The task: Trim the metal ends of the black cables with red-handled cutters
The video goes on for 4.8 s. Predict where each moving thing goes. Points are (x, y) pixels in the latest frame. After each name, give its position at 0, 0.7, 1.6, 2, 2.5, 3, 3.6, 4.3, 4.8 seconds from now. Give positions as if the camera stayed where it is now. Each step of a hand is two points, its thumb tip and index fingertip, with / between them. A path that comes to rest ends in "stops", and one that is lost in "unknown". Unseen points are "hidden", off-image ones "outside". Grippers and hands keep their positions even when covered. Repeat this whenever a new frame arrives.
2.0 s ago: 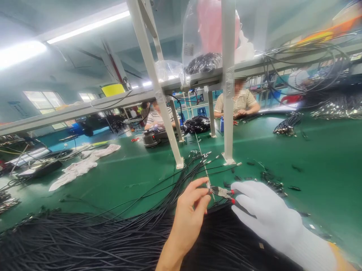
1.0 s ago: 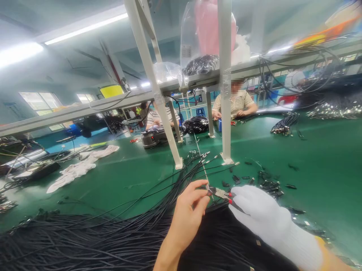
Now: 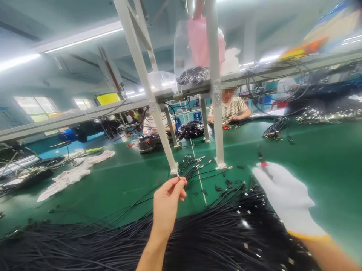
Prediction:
red-handled cutters: (264, 164) (291, 165) (294, 159) (293, 159) (256, 170) (244, 176) (231, 189) (225, 196) (224, 198)
black cable with metal end: (180, 178) (194, 140) hidden hidden hidden hidden hidden hidden hidden
black cable with metal end: hidden hidden (191, 214) (195, 192) (213, 189) (234, 200) (196, 189) stops
left hand: (185, 179)/(186, 178) (195, 131)/(195, 131) (188, 217)/(190, 219) (192, 196)/(193, 196) (208, 189)/(213, 193) (232, 193)/(235, 201) (204, 187)/(201, 188) (205, 186)/(204, 192) (204, 187)/(203, 192)
right hand: (257, 168)/(258, 173) (283, 170)/(289, 173) (280, 164)/(279, 166) (275, 164)/(279, 167) (255, 174)/(255, 184) (243, 193)/(243, 193) (237, 192)/(234, 183) (231, 197)/(228, 182) (230, 199)/(228, 188)

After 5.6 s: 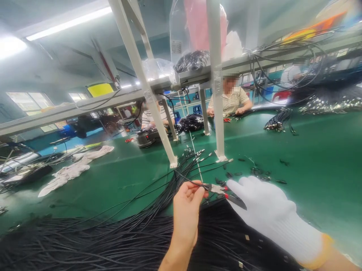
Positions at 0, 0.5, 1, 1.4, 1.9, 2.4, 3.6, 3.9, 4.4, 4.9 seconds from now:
black cable with metal end: (196, 184) (193, 184) (197, 185) (200, 188) (200, 193) (199, 192) (193, 183) (192, 183) stops
left hand: (206, 186)/(203, 184) (202, 186)/(201, 185) (202, 188)/(202, 183) (207, 193)/(208, 190) (208, 200)/(210, 197) (205, 197)/(205, 194) (203, 184)/(198, 188) (202, 183)/(199, 188) (201, 181)/(197, 188) (201, 181)/(195, 188)
right hand: (230, 195)/(232, 188) (227, 199)/(229, 195) (230, 192)/(226, 176) (226, 195)/(223, 178) (228, 199)/(228, 188) (232, 200)/(235, 201) (229, 198)/(225, 182) (227, 198)/(227, 188) (224, 197)/(226, 190) (222, 198)/(225, 192)

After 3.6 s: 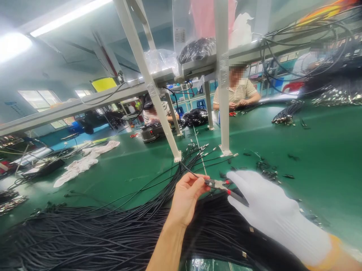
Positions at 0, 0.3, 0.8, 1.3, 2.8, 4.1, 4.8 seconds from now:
black cable with metal end: (197, 176) (196, 176) (195, 176) (194, 175) (197, 175) (196, 182) (197, 188)
left hand: (207, 177)/(202, 181) (206, 176)/(203, 181) (205, 175)/(201, 181) (205, 175)/(199, 181) (204, 175)/(204, 177) (206, 184)/(211, 180) (205, 186)/(212, 179)
right hand: (233, 192)/(230, 176) (231, 191)/(231, 181) (228, 191)/(230, 183) (226, 191)/(229, 186) (230, 193)/(235, 193) (232, 193)/(231, 186) (230, 195)/(236, 199)

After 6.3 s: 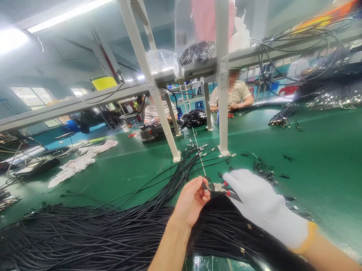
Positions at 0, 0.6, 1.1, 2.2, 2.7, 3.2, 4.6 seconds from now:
red-handled cutters: (226, 189) (226, 191) (231, 197) (246, 169) (229, 184) (230, 185) (232, 189)
black cable with metal end: (203, 184) (207, 188) (210, 181) (215, 180) (210, 179) (210, 179) (209, 182)
left hand: (206, 176)/(207, 182) (210, 175)/(212, 186) (213, 187)/(212, 201) (220, 184)/(223, 186) (215, 183)/(216, 193) (213, 184)/(214, 194) (210, 191)/(210, 201)
right hand: (228, 189)/(225, 179) (229, 189)/(230, 186) (229, 203)/(235, 213) (242, 171)/(241, 164) (234, 184)/(231, 171) (234, 183)/(231, 173) (233, 187)/(232, 181)

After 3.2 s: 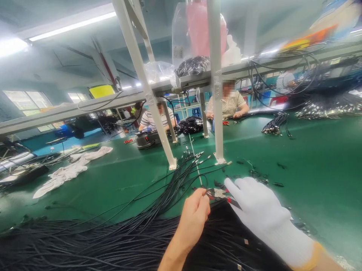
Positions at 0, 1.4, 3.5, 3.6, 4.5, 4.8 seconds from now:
red-handled cutters: (226, 195) (227, 200) hidden (260, 176) (225, 194) (225, 194)
left hand: (209, 195)/(210, 205) (206, 201)/(206, 213) (206, 203)/(207, 213) (206, 200)/(209, 210) (214, 196)/(210, 204) (212, 195)/(213, 202)
right hand: (230, 193)/(227, 183) (230, 197)/(229, 191) unknown

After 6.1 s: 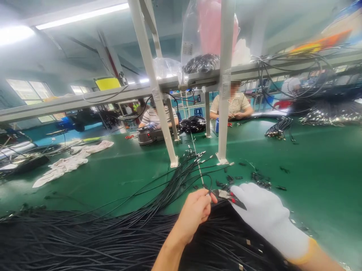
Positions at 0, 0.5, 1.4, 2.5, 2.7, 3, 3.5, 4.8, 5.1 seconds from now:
red-handled cutters: (231, 197) (250, 188) (253, 189) stops
black cable with metal end: (210, 189) (209, 192) (219, 198) (221, 200) (223, 200) (222, 197) (221, 202) (219, 203) (225, 207)
left hand: (211, 198)/(215, 203) (214, 195)/(219, 208) (218, 200)/(222, 202) (221, 208)/(219, 205) (223, 207)/(219, 205) (226, 202)/(222, 206) (220, 211)/(219, 208) (219, 212)/(218, 208) (227, 218)/(221, 212)
right hand: (233, 194)/(234, 194) (239, 185)/(243, 187) (224, 206)/(232, 221) (222, 207)/(225, 227) (224, 201)/(221, 223) (223, 205)/(231, 223) (223, 212)/(233, 228) (221, 210)/(228, 234) (220, 225)/(210, 214)

